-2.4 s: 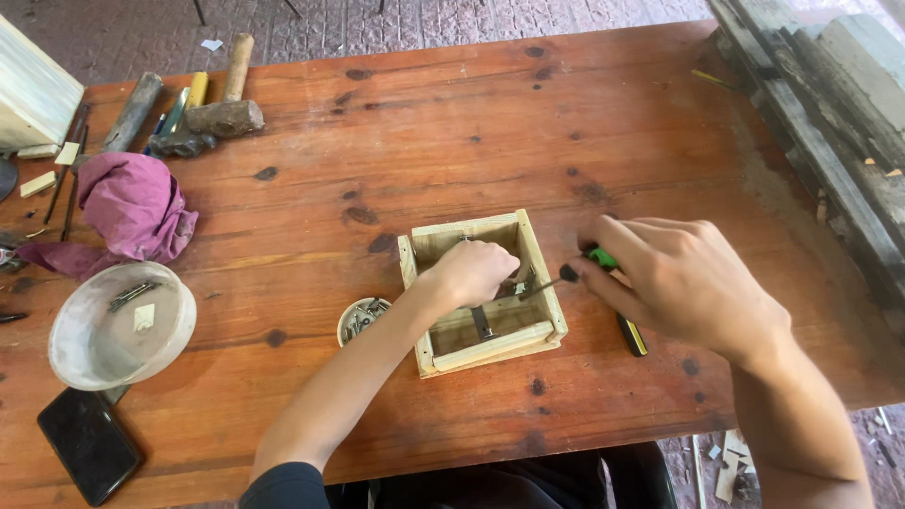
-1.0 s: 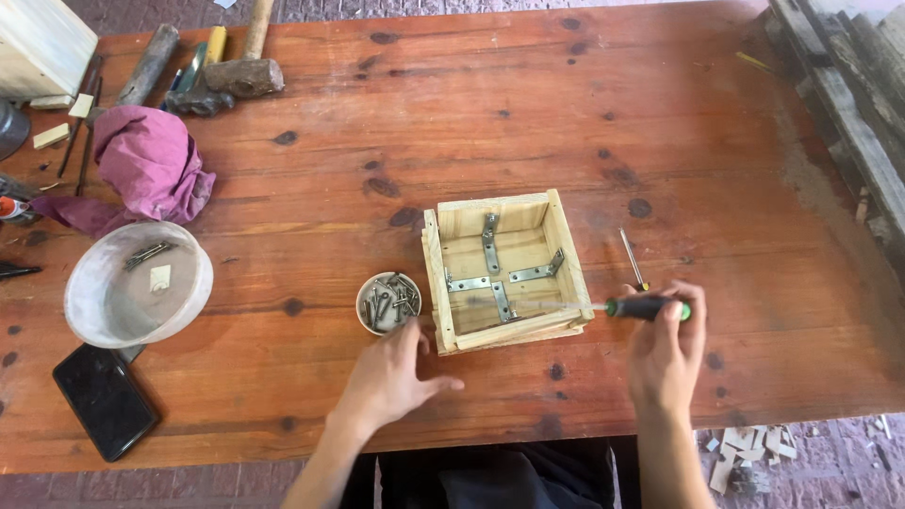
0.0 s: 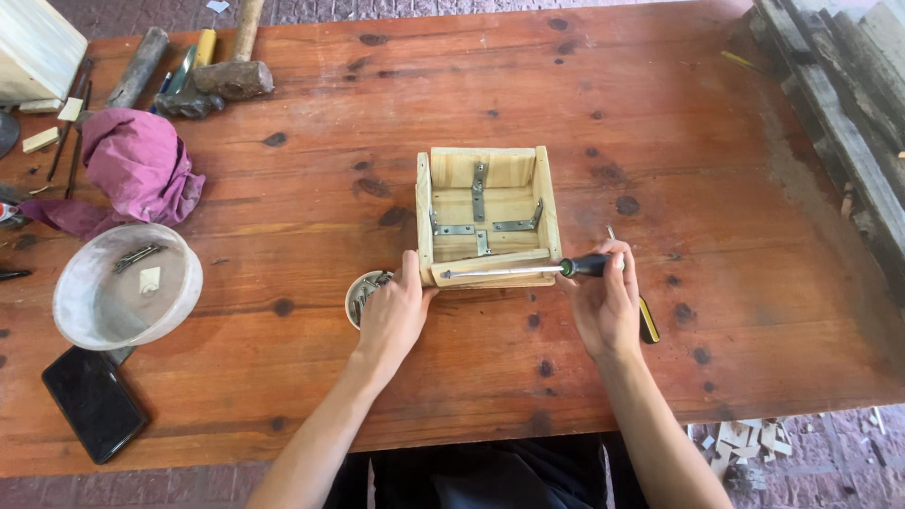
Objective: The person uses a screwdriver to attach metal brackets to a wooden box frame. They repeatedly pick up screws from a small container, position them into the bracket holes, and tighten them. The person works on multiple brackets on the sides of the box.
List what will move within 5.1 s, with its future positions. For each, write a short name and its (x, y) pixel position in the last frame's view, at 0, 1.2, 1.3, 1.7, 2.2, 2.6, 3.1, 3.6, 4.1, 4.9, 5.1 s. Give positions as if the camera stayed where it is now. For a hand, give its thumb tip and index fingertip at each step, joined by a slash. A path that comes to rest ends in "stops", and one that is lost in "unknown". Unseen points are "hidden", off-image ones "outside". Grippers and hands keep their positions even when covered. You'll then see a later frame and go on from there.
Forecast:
green and black screwdriver: (559, 267) (605, 288) (605, 284) (560, 275) (522, 261) (497, 267) (500, 267) (503, 267) (506, 267) (496, 262) (491, 283)
short wooden panel: (489, 264) (478, 312) (480, 311) (482, 313) (485, 314) (483, 318) (483, 322) (483, 323) stops
long wooden panel: (546, 206) (526, 210) stops
metal L-bracket: (482, 243) (475, 290) (478, 290) (482, 300) (482, 306) (480, 314) (480, 321) stops
left hand: (435, 293)/(416, 259) (450, 333)/(450, 335) (451, 335)/(450, 336) (457, 341)/(454, 344) (468, 337)/(474, 327) (478, 300)/(474, 264) (499, 295)/(491, 290) (506, 293)/(490, 281) (494, 293)/(493, 274) (508, 290)/(477, 274) (514, 299)/(505, 282)
right hand: (618, 256)/(604, 252) (656, 274)/(668, 267) (650, 269)/(671, 263) (566, 249)/(598, 234) (510, 242)/(528, 230) (468, 261)/(492, 258) (477, 295)/(488, 278) (535, 264)/(510, 273) (478, 292)/(540, 253) (474, 292)/(527, 254) (532, 285)/(506, 284)

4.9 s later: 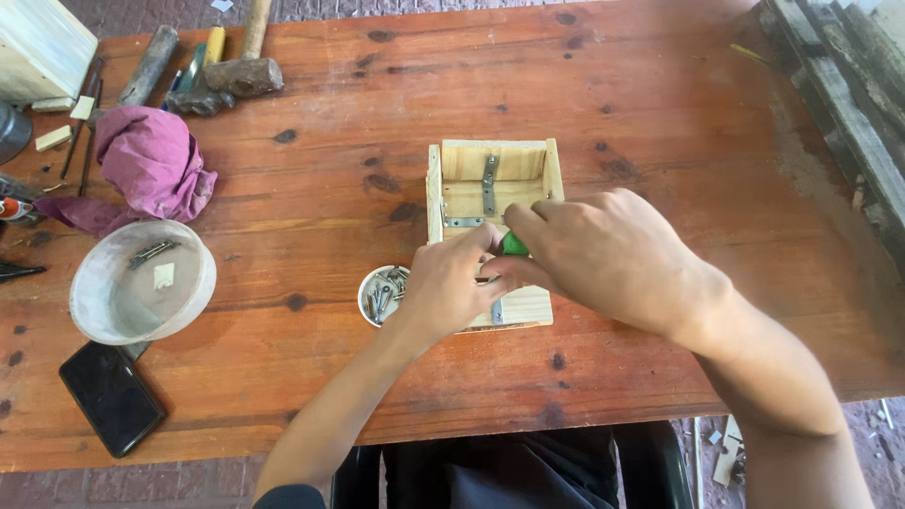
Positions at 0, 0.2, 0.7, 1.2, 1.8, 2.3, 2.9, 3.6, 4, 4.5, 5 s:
green and black screwdriver: (512, 245) (508, 265) (512, 264) (535, 266) (605, 295) (573, 307) (545, 321) (601, 303) (538, 277) (535, 275) (528, 273)
left hand: (521, 276)/(490, 260) (529, 283)/(520, 266) (535, 292)/(504, 226) (511, 293)/(492, 275) (493, 291)/(483, 287) (505, 291)/(476, 287) (496, 287)/(481, 285) (439, 282)/(434, 276) (514, 303)/(512, 282) stops
right hand: (490, 274)/(543, 237) (548, 268)/(522, 266) (569, 251)/(527, 249) (526, 279)/(536, 252) (632, 296)/(647, 291) (589, 325)/(602, 311) (549, 346)/(562, 326) (595, 275)/(623, 260) (507, 273)/(529, 264) (503, 276)/(521, 263) (504, 283)/(513, 263)

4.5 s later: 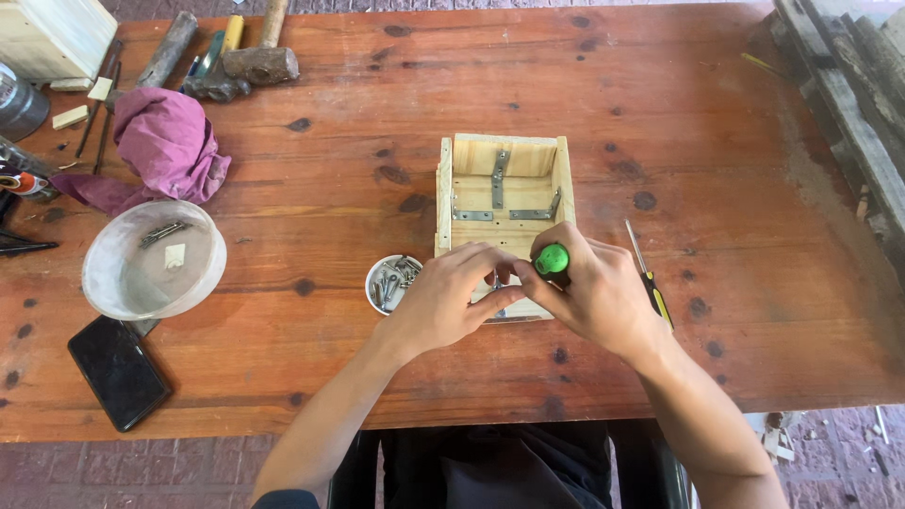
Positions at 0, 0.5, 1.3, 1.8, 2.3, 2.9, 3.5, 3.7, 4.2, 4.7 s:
green and black screwdriver: (547, 264) (541, 263) (534, 268) (529, 271) (531, 280) (526, 274) hidden hidden hidden (604, 269)
left hand: (520, 293)/(518, 275) (522, 289)/(520, 270) (530, 290)/(518, 279) (537, 294)/(514, 265) (543, 301)/(533, 283) (541, 293)/(535, 257) (529, 293)/(515, 275) (534, 293)/(533, 277) (532, 300)/(513, 263) (507, 314)/(509, 309)
right hand: (516, 264)/(534, 253) (517, 271)/(526, 252) (537, 272)/(520, 269) (518, 282)/(564, 261) (519, 317)/(524, 267) (526, 318)/(511, 262) (500, 298)/(544, 252) (552, 274)/(541, 267) (527, 289)/(553, 268) (617, 287)/(627, 269)

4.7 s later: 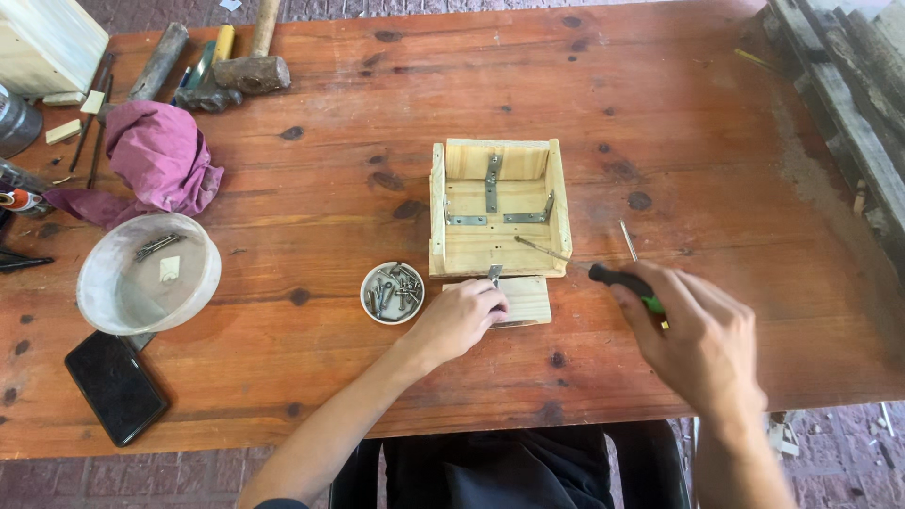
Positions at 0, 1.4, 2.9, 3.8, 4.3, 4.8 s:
green and black screwdriver: (597, 273) (544, 296) (528, 268) (528, 268) (528, 268) (542, 292)
short wooden panel: (506, 301) (500, 304) (484, 300) (468, 295) (470, 287) (511, 293)
metal L-bracket: (495, 283) (491, 288) (465, 313) (390, 220) stops
left hand: (503, 318)/(505, 313) (495, 319)/(484, 268) (473, 315)/(483, 306) (382, 225)/(392, 219) (392, 221)/(393, 214) (452, 295)/(454, 287)
right hand: (611, 291)/(619, 273) (543, 322)/(559, 306) (505, 318)/(505, 312) (492, 322)/(492, 312) (496, 318)/(497, 308) (535, 315)/(552, 294)

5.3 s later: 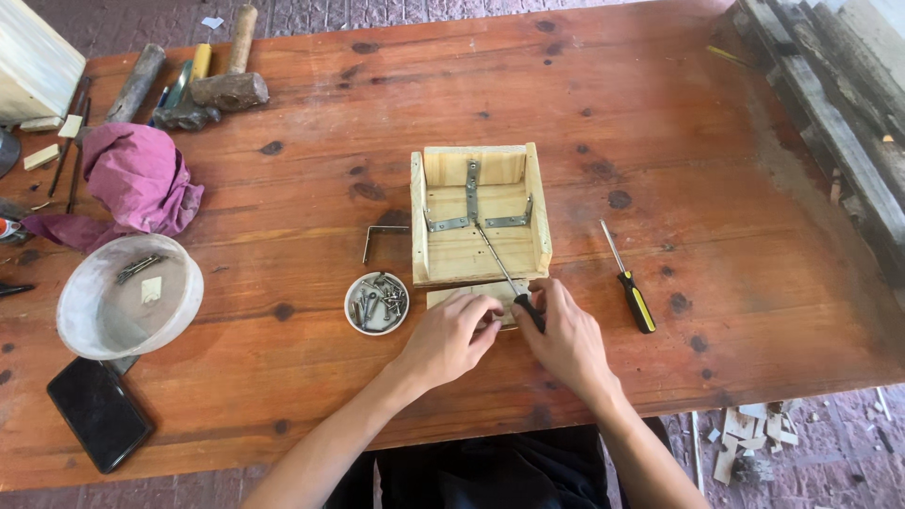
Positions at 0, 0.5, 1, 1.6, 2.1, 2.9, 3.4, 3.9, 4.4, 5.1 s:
green and black screwdriver: (519, 297) (527, 307) (544, 299) (562, 290) (586, 279) (504, 255) (491, 268) (501, 258) (495, 250) (489, 265)
long wooden panel: (539, 206) (538, 206) (551, 225) (484, 298) (493, 310) (494, 319) stops
metal L-bracket: (512, 221) (512, 221) (517, 224) (468, 289) (486, 302) (486, 316) stops
left hand: (493, 335)/(497, 322) (542, 278)/(532, 245) (556, 284)/(531, 248) (450, 341)/(460, 310) (454, 349)/(466, 322) (489, 293)/(491, 260) (492, 287)/(484, 277) (502, 288)/(506, 278) (501, 284)/(489, 279) (499, 283)/(484, 270)
right hand: (514, 311)/(531, 290) (540, 273)/(545, 231) (518, 316)/(528, 301) (566, 312)/(581, 299) (602, 259)/(620, 246) (484, 257)/(509, 249) (471, 290)/(503, 262) (581, 274)/(474, 268) (572, 257)/(497, 266) (466, 294)/(497, 248)

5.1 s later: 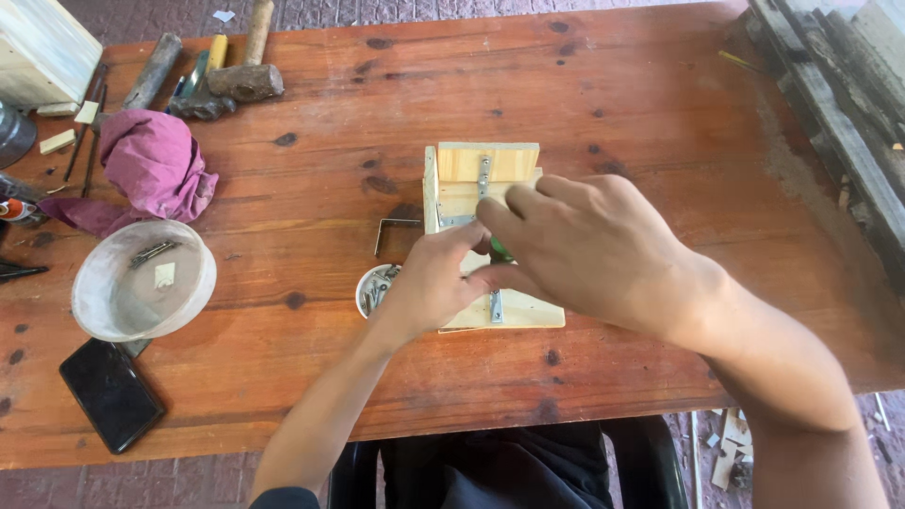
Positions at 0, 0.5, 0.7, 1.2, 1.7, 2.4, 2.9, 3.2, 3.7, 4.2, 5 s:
green and black screwdriver: (501, 250) (515, 261) (516, 259) (513, 257) (509, 255) (598, 247) (581, 285) (619, 296) (557, 280) (527, 276) (515, 284)
left hand: (508, 270)/(493, 257) (520, 283)/(506, 254) (524, 281)/(508, 258) (524, 276)/(514, 257) (518, 278)/(511, 244) (493, 293)/(492, 281) (409, 291)/(414, 285) (405, 291)/(410, 280) (487, 292)/(496, 280) (497, 292)/(506, 278) (485, 364)/(455, 302)
right hand: (477, 276)/(509, 232) (505, 293)/(522, 240) (540, 265)/(549, 244) (528, 248)/(529, 223) (488, 278)/(521, 237) (618, 253)/(623, 230) (598, 297)/(617, 284) (662, 301)/(669, 293) (560, 258)/(575, 249) (525, 259)/(537, 247) (493, 277)/(535, 281)

